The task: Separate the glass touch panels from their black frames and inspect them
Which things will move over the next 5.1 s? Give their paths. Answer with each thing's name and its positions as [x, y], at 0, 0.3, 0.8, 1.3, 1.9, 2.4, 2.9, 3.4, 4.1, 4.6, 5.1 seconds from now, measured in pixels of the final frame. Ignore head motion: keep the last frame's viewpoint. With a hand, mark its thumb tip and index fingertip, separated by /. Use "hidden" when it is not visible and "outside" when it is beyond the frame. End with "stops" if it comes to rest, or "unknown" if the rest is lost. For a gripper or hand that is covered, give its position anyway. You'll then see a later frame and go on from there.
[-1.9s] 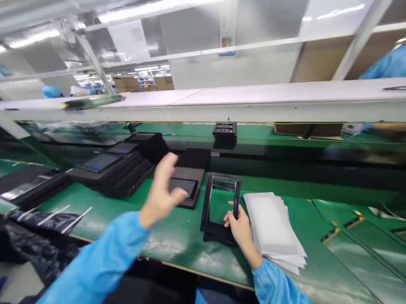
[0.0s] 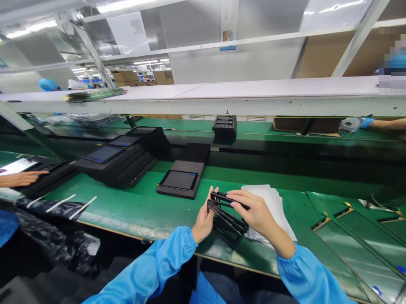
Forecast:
stack of black frames: [227, 216] [227, 218] [222, 221] [229, 214] [215, 203] [215, 198] stops
stack of white foam sleeves: [270, 211] [270, 211] [270, 211] [270, 211] [270, 211] [271, 209] [320, 212] [338, 215] [356, 216] [377, 210] [314, 193]
stack of black frames: hidden hidden hidden hidden hidden hidden hidden hidden hidden [289, 234] [272, 226]
left hand: [214, 204]/[212, 187] [214, 203]/[209, 185] [215, 203]/[209, 187] [237, 199]/[242, 199] [226, 218]/[229, 219] [256, 199]/[255, 196] [272, 207]/[257, 183] [269, 199]/[262, 195] [277, 196]/[274, 199] [277, 178]/[274, 177] [278, 171]/[271, 170]
right hand: [235, 202]/[228, 198] [236, 196]/[227, 193] [230, 203]/[218, 193] [242, 232]/[245, 204] [277, 217]/[283, 210] [275, 206]/[276, 204] [304, 223]/[308, 203] [315, 206]/[307, 205] [328, 206]/[315, 205] [325, 209]/[313, 196] [284, 222]/[290, 211]

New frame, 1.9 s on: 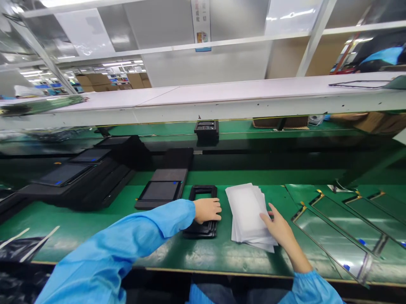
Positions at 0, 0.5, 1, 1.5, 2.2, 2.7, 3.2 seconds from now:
stack of white foam sleeves: [249, 215] [254, 211] [292, 215] [305, 220] [319, 223] [334, 219] [284, 199]
stack of black frames: hidden hidden hidden hidden hidden [271, 236] [258, 227]
left hand: [214, 224]/[217, 225] [242, 200]/[241, 197] [255, 209]/[241, 185] [251, 201]/[245, 197] [258, 198]/[256, 201] [255, 180]/[253, 179] [256, 173]/[251, 172]
right hand: [263, 215]/[268, 207] [260, 204]/[261, 202] [285, 219]/[287, 198] [293, 202]/[286, 202] [302, 202]/[292, 201] [299, 207]/[289, 193] [267, 221]/[273, 209]

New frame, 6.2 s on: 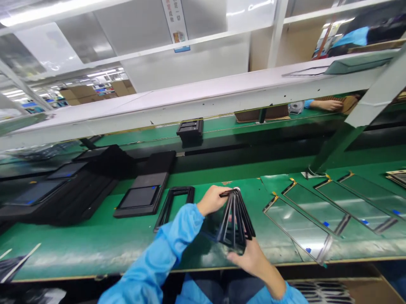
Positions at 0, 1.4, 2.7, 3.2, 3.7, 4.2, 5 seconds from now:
stack of black frames: [233, 220] [223, 205] stops
single black frame: hidden hidden [215, 213] [224, 228] [221, 227] [231, 238] [238, 246]
glass touch panel: [297, 228] [297, 228] [306, 250] [248, 257] [253, 261] [245, 250] [243, 251]
left hand: [229, 198]/[235, 196] [185, 188]/[184, 184] [206, 191]/[208, 181] [210, 217]/[212, 205] [213, 222]/[214, 208] stops
right hand: [229, 249]/[235, 216] [230, 226]/[219, 221] [316, 251]/[322, 228] [254, 243]/[257, 221] [256, 245]/[261, 224] [255, 249]/[265, 229] [252, 250]/[260, 229]

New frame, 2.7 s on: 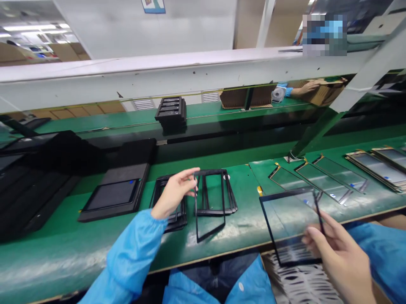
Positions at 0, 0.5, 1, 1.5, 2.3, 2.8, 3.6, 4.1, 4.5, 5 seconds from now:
single black frame: [210, 204] [222, 219] [220, 219] [231, 229] [237, 236] [233, 247] [240, 260] [228, 246] [228, 244] [227, 243]
glass touch panel: [294, 226] [242, 241] [245, 244] [238, 236] [236, 236] [232, 246] [240, 259] [228, 245] [229, 242] [228, 241]
left hand: [199, 182]/[199, 171] [206, 210]/[207, 196] [209, 214]/[210, 200] [212, 215]/[211, 199] [212, 212]/[211, 197] [216, 219]/[217, 206] [224, 244]/[232, 211] [211, 225]/[211, 216] [206, 222]/[202, 213] [202, 222]/[199, 212]
right hand: [309, 228]/[313, 207] [253, 229]/[253, 207] [255, 231]/[256, 209] [254, 235]/[260, 214] [250, 236]/[255, 214] [255, 225]/[253, 204] [235, 228]/[232, 227] [262, 227]/[256, 242] [265, 220]/[258, 231] [265, 222]/[256, 221]

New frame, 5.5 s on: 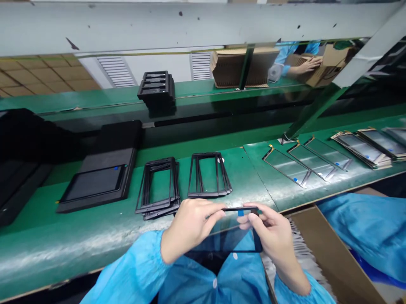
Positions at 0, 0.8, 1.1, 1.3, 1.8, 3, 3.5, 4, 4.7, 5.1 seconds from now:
single black frame: [223, 230] [222, 243] [224, 237] [229, 250] [228, 238] [194, 218] [99, 156] [104, 156] stops
glass touch panel: [223, 230] [222, 243] [224, 237] [229, 250] [228, 238] [194, 218] [99, 156] [104, 156] stops
glass touch panel: [287, 166] [287, 166] [287, 166] [287, 166] [287, 166] [287, 166] [287, 166] [287, 166] [275, 199] [290, 206]
left hand: [225, 211]/[229, 209] [209, 206]/[215, 199] [214, 212]/[219, 200] [221, 219]/[230, 214] [215, 218]/[217, 199] [186, 193]/[188, 171] [68, 152]/[67, 154] [132, 151]/[131, 150] [197, 154]/[195, 151] [197, 151]/[197, 146]
right hand: [248, 212]/[243, 206] [248, 199]/[236, 218] [241, 201]/[235, 221] [232, 208]/[231, 229] [239, 203]/[232, 201] [225, 195]/[220, 186] unknown

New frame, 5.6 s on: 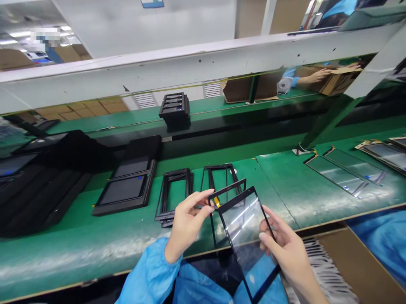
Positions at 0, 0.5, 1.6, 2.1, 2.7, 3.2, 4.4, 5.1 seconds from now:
single black frame: [228, 215] [233, 223] [242, 233] [243, 238] [244, 252] [235, 242] [239, 239] [232, 249]
glass touch panel: [251, 241] [242, 244] [236, 230] [237, 231] [247, 242] [233, 236] [233, 231] [229, 239]
left hand: [212, 206]/[213, 192] [215, 214]/[217, 199] [219, 209]/[217, 192] [222, 214]/[221, 201] [221, 223]/[220, 210] [225, 226]/[228, 209] [221, 221]/[227, 206] [225, 216]/[233, 213]
right hand: [261, 230]/[262, 208] [259, 231]/[263, 209] [254, 231]/[261, 208] [266, 221]/[267, 201] [267, 210]/[260, 212] [258, 216]/[251, 217] [264, 219]/[262, 215] [259, 212]/[246, 212]

